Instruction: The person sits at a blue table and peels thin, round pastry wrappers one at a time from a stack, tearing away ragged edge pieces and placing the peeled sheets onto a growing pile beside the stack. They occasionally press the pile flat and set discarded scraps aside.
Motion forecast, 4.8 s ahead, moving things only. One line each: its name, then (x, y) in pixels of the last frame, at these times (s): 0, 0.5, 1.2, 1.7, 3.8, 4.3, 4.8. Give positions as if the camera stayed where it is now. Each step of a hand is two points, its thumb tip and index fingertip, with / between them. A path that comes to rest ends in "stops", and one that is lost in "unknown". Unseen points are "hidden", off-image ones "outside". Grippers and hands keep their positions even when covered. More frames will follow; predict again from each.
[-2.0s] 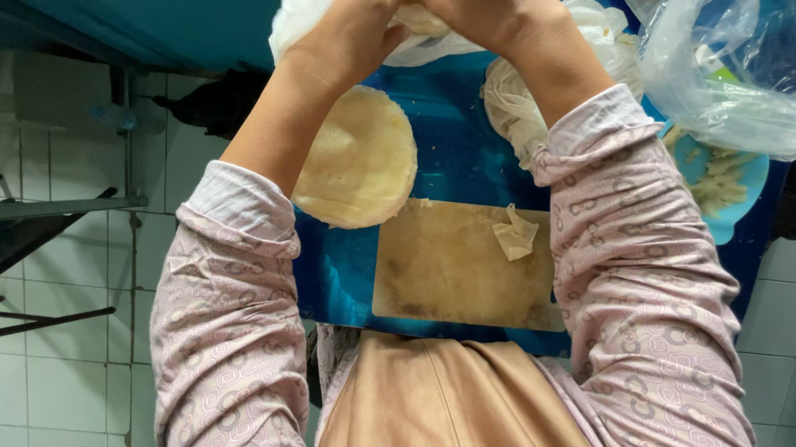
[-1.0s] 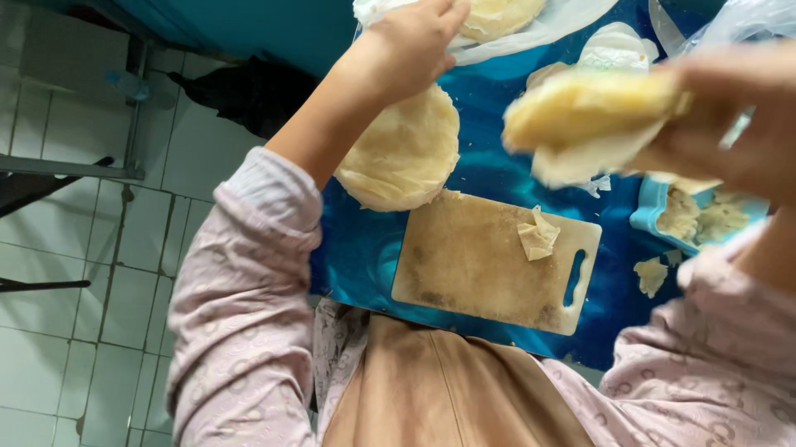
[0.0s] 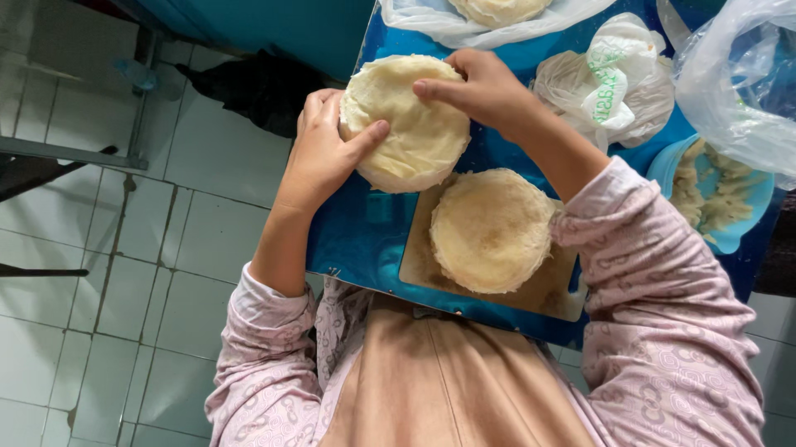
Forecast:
translucent white plastic bag of wrappers: (491, 20) (491, 20) (491, 20) (491, 20) hidden (494, 17) (479, 38)
left hand: (384, 127)/(357, 96) (386, 128)/(355, 82) (405, 104)/(377, 57) (400, 110)/(386, 68) unknown

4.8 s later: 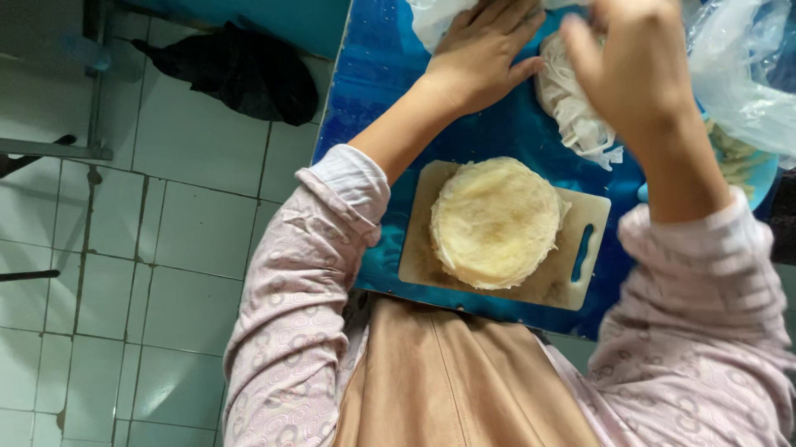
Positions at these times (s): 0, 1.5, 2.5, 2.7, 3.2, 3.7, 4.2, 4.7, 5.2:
thick stack of round pastry wrappers: (496, 222) (413, 191) (407, 180) stops
translucent white plastic bag of wrappers: (479, 15) (472, 92) stops
thin translucent pastry wrapper: hidden hidden (543, 249) (538, 249) (538, 258) (603, 253) (617, 256) stops
thin round pastry wrapper: hidden (670, 229) hidden hidden (478, 264) (474, 255) (488, 246) (473, 262) (458, 261)
left hand: (558, 56)/outside (374, 190)/(376, 140) (475, 276)/(463, 220) (471, 270)/(468, 232) (461, 279)/(467, 256) (439, 273)/(441, 249) (466, 288)/(465, 276) (451, 279)/(453, 260) (434, 265)/(437, 252)
right hand: (571, 29)/(575, 24) (735, 268)/(727, 233) (497, 297)/(509, 284) (501, 291)/(511, 288) (570, 267)/(585, 264) (627, 272)/(641, 272) (488, 300)/(496, 281) (513, 265)/(511, 251) (564, 263)/(564, 255)

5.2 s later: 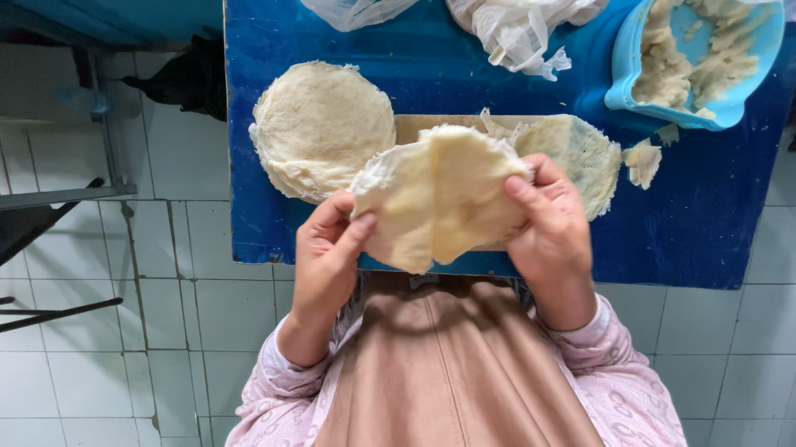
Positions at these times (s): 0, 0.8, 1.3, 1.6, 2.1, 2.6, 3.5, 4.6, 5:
thin round pastry wrapper: (392, 209) (358, 188) (437, 225) (424, 205) (419, 210) (429, 207) (362, 206) (396, 233) (399, 212)
thin round pastry wrapper: (479, 189) (555, 167) stops
thin round pastry wrapper: hidden hidden hidden hidden hidden hidden (460, 199) (544, 171) (544, 171)
left hand: (368, 219)/(370, 204) (379, 216)/(363, 201) (372, 217)/(417, 201) (394, 225)/(400, 210) (388, 225)/(400, 222) (410, 244)/(409, 234) (312, 200)/(326, 177) (388, 219)/(393, 191) (366, 183)/(358, 148)
right hand: (513, 185)/(513, 176) (513, 219)/(522, 175) (490, 208)/(452, 190) (470, 188)/(474, 150) (407, 235)/(412, 208) (420, 233)/(419, 228) (512, 190)/(507, 158) (439, 217)/(446, 220) (451, 191)/(455, 178)

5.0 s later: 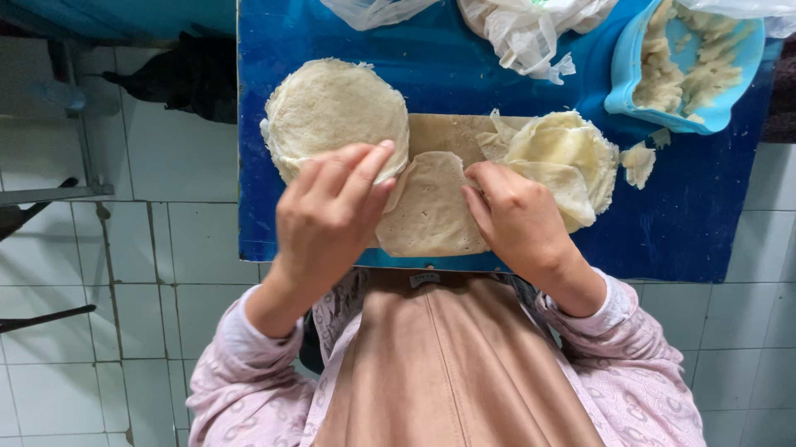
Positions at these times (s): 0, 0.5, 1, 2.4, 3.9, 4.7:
thick stack of round pastry wrappers: (336, 124) (312, 70) (313, 53) stops
thin round pastry wrapper: (430, 206) (433, 204) (435, 202) (415, 188) (415, 188) hidden
thin round pastry wrapper: (556, 171) (556, 171) (556, 171) (472, 220) (405, 163) (404, 165)
left hand: (389, 180)/(386, 144) (325, 136)/(338, 91) (393, 196)/(381, 189) (463, 225)/(463, 207) (344, 146)/(347, 130) (368, 201)/(365, 186)
right hand: (466, 188)/(471, 176) (469, 192)/(469, 180) (467, 185)/(468, 177) (509, 232)/(498, 205) (469, 148)/(475, 138) (384, 204)/(383, 194)

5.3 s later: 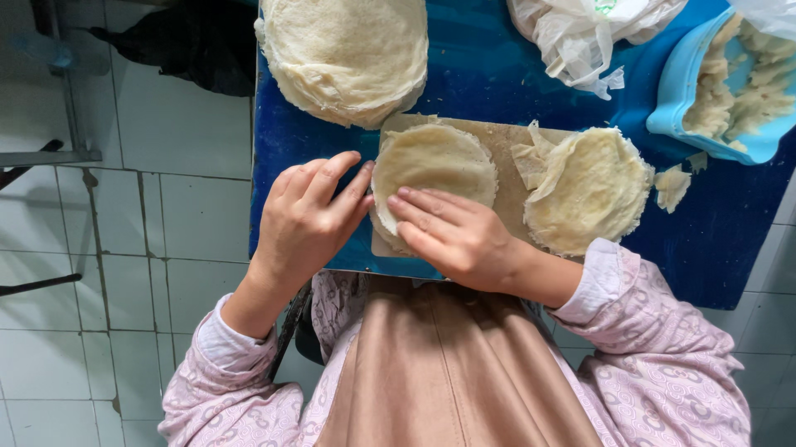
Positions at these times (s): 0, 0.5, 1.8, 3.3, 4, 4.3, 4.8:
thin round pastry wrapper: (588, 191) (588, 191) (578, 200) (529, 220) (543, 190) (519, 194) (514, 218)
left hand: (369, 196)/(369, 165) (358, 181)/(354, 167) (531, 222)/(523, 220) (492, 234)/(492, 231) (515, 242)/(507, 199) (485, 207)/(494, 188) (513, 251)/(506, 225)
right hand: (418, 240)/(409, 224) (414, 255)/(404, 237) (559, 245)/(553, 229) (516, 235)/(510, 235) (541, 234)/(535, 227) (559, 215)/(557, 212) (511, 228)/(507, 206)

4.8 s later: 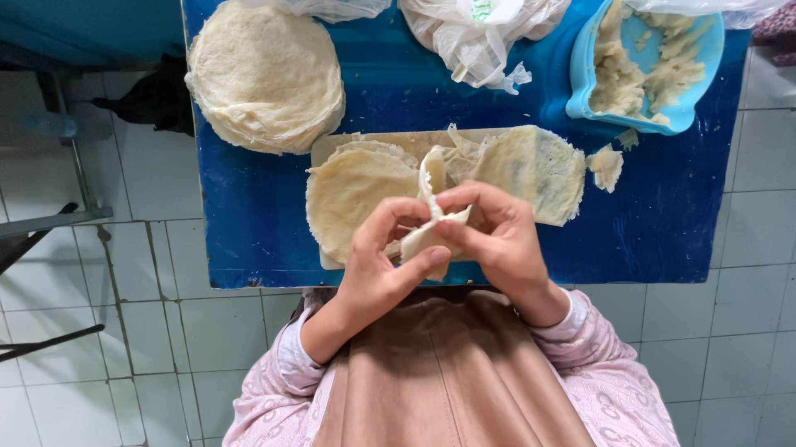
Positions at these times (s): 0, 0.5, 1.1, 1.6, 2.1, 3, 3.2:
thin round pastry wrapper: (433, 214) (448, 216) (444, 236) (381, 251) (352, 201) (349, 208) (349, 208)
thin curled pastry wrapper: hidden (356, 229) (256, 229) (237, 211) (237, 211) (247, 227) (278, 257)
left hand: (438, 245)/(428, 221) (319, 210)/(317, 200) (241, 203)/(223, 178) (370, 240)/(372, 213) (325, 253)/(333, 236) (201, 237)/(205, 224) (242, 245)/(254, 232)
right hand: (442, 224)/(437, 204) (493, 194)/(484, 179) (479, 220)/(466, 224) (426, 224)/(417, 221) (406, 249)/(389, 237) (384, 262)/(367, 241) (368, 246)/(353, 209)

